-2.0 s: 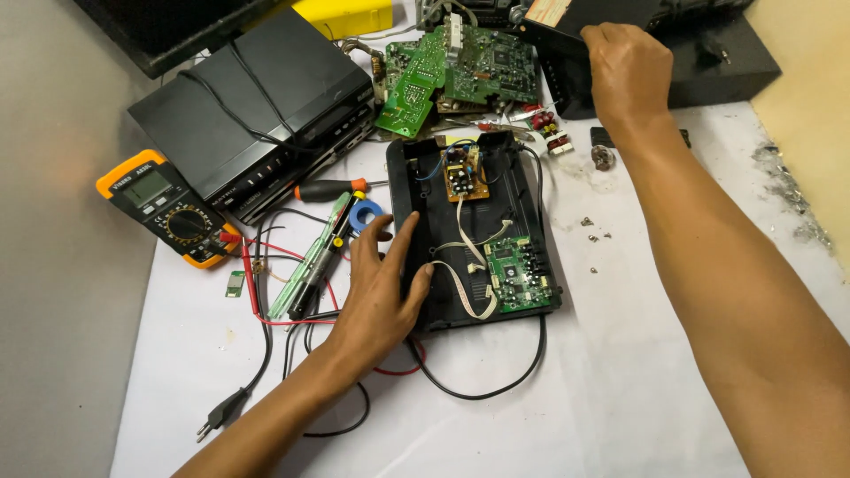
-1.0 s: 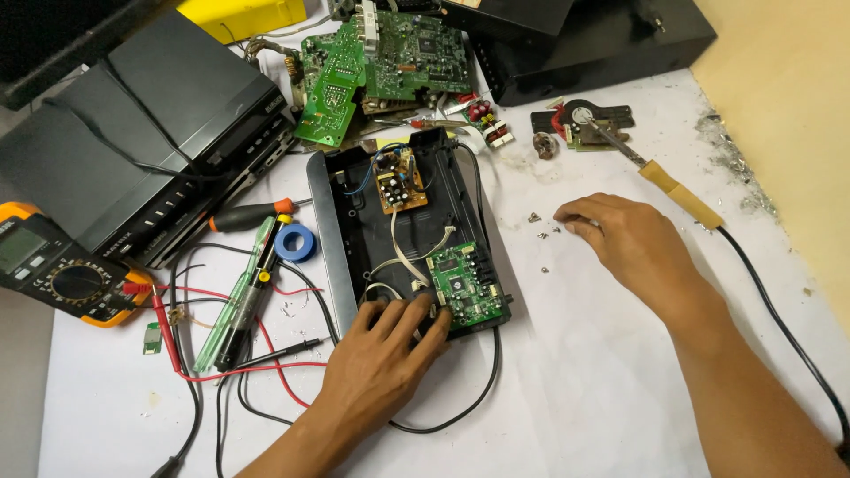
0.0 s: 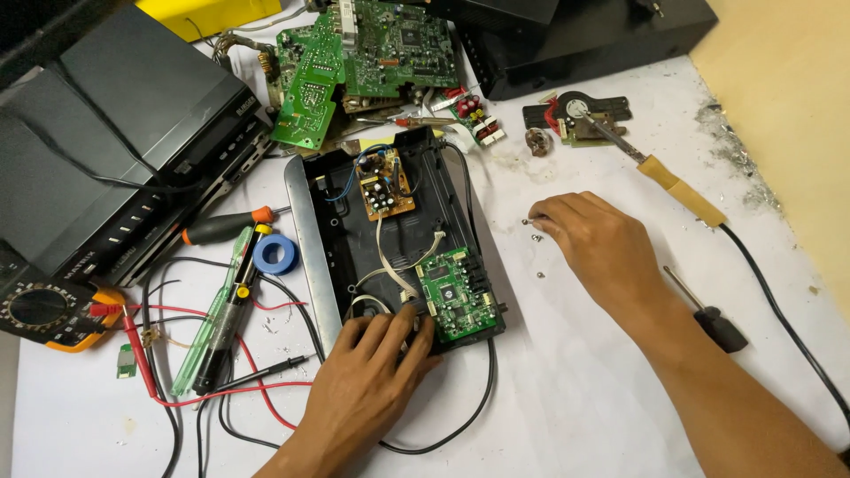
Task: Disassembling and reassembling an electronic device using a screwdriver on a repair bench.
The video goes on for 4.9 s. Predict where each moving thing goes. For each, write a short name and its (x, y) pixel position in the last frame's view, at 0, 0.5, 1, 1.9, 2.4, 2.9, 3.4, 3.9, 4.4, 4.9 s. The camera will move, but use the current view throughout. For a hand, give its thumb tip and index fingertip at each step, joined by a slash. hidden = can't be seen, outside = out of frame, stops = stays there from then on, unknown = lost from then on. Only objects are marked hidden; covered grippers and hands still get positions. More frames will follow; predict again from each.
small silver screw: hidden hidden hidden hidden (513, 247) (456, 319) hidden hidden hidden hidden
right hand: (536, 221)/(537, 218) (536, 219)/(533, 219) (544, 215)/(538, 209) (538, 223)/(537, 219) (518, 251)/(518, 238) (481, 320)/(461, 314) (454, 323)/(458, 325) (445, 326)/(466, 330) (466, 311)/(462, 327) (451, 314)/(449, 322)

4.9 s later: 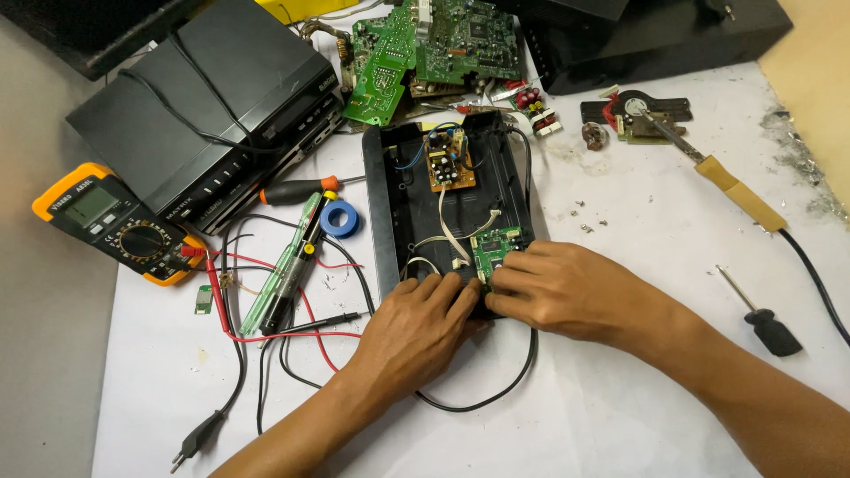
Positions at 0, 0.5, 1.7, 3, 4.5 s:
short black-handled screwdriver: (762, 321) (762, 321) (760, 314) (550, 297) (549, 293)
left hand: (480, 313)/(471, 288) (475, 313)/(473, 284) (488, 310)/(480, 277) (467, 311)/(486, 299) (469, 313)/(487, 298)
right hand: (500, 288)/(497, 296) (506, 298)/(498, 297) (756, 329)/(766, 299) (554, 310)/(543, 289) (543, 307)/(529, 289)

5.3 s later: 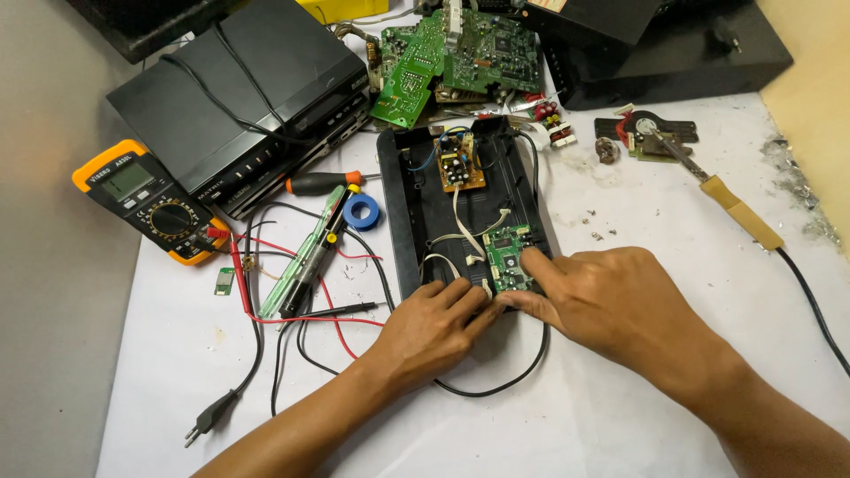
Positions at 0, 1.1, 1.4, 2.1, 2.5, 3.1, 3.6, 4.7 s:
right hand: (503, 302)/(551, 278) (517, 310)/(536, 291) (520, 310)/(518, 280) (500, 297)/(524, 266) (518, 294)/(512, 271) (526, 301)/(517, 276) (502, 304)/(525, 276) (504, 307)/(528, 282)

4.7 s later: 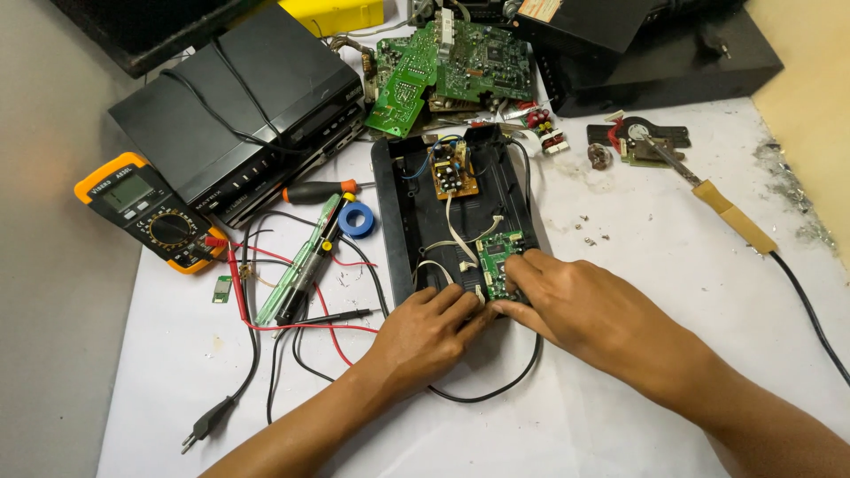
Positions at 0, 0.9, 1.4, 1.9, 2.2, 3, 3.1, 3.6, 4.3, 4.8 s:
black cover with orange label: (584, 19) (584, 19) (584, 19) outside (495, 187) (476, 221) (478, 221) (470, 228) (465, 234) (473, 232)
left hand: (475, 316)/(492, 304) (410, 261)/(394, 218) (415, 266)/(384, 211) (405, 257)/(383, 208) (405, 255)/(384, 207) (408, 257)/(402, 210) (411, 258)/(403, 211) (420, 261)/(408, 210) (424, 264)/(411, 211) (436, 256)/(379, 192)
right hand: (497, 312)/(520, 287) (696, 311)/(687, 286) (644, 29)/(642, 51) outside/(683, 10) (606, 223)/(601, 217) (556, 263)/(556, 263) (561, 263)/(561, 266) (548, 277)/(581, 325) (536, 284)/(540, 224) (539, 281)/(549, 224)

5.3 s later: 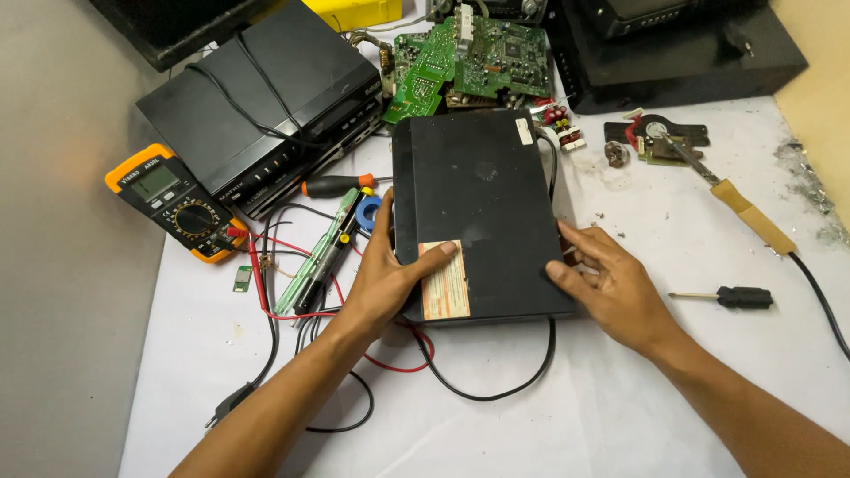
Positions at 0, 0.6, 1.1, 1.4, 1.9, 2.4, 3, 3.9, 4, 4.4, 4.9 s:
black device chassis with circuit boards: (481, 220) (481, 222) (506, 249) (468, 218) (406, 203) (400, 205) (405, 213) (439, 228) stops
black cover with orange label: (489, 215) (489, 216) (513, 244) (474, 210) (411, 195) (405, 196) (411, 203) (443, 218) stops
small silver screw: hidden hidden hidden hidden (607, 239) (600, 237) (561, 260) (555, 251) stops
left hand: (453, 247)/(389, 194) (452, 235)/(444, 227) (484, 271)/(463, 247) (433, 243)/(435, 226) (372, 228)/(369, 262) (367, 232)/(369, 252) (372, 239)/(375, 248) (403, 247)/(403, 282) (404, 247)/(406, 276) stops
right hand: (553, 269)/(561, 223) (555, 270)/(537, 221) (589, 238)/(561, 214) (629, 208)/(591, 232) (618, 236)/(613, 231) (608, 243)/(608, 242) (563, 267)/(567, 254) (557, 254)/(566, 247) (560, 253)/(568, 248) stops

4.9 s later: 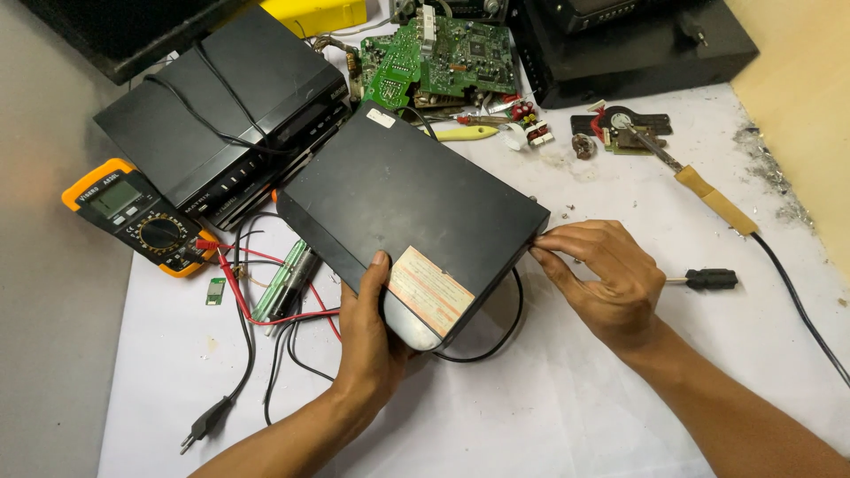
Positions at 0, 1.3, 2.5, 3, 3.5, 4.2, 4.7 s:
black device chassis with circuit boards: (410, 230) (407, 226) (385, 211) (392, 215) (405, 221) (402, 219) (394, 212)
black cover with orange label: (417, 220) (414, 217) (392, 202) (399, 206) (412, 212) (410, 211) (401, 203)
small silver screw: hidden hidden (572, 229) (531, 249) (524, 245) (530, 247) (515, 228)
left hand: (382, 255)/(384, 274) (381, 254)/(382, 268) (363, 244)/(362, 237) (371, 246)/(368, 251) (384, 254)/(371, 242) (390, 258)/(379, 251) (389, 252)/(374, 251)
right hand: (535, 245)/(541, 242) (529, 247)/(540, 241) (579, 235)/(578, 225) (539, 258)/(543, 247) (529, 246)/(538, 238) (532, 244)/(546, 235) (523, 224)/(521, 222)

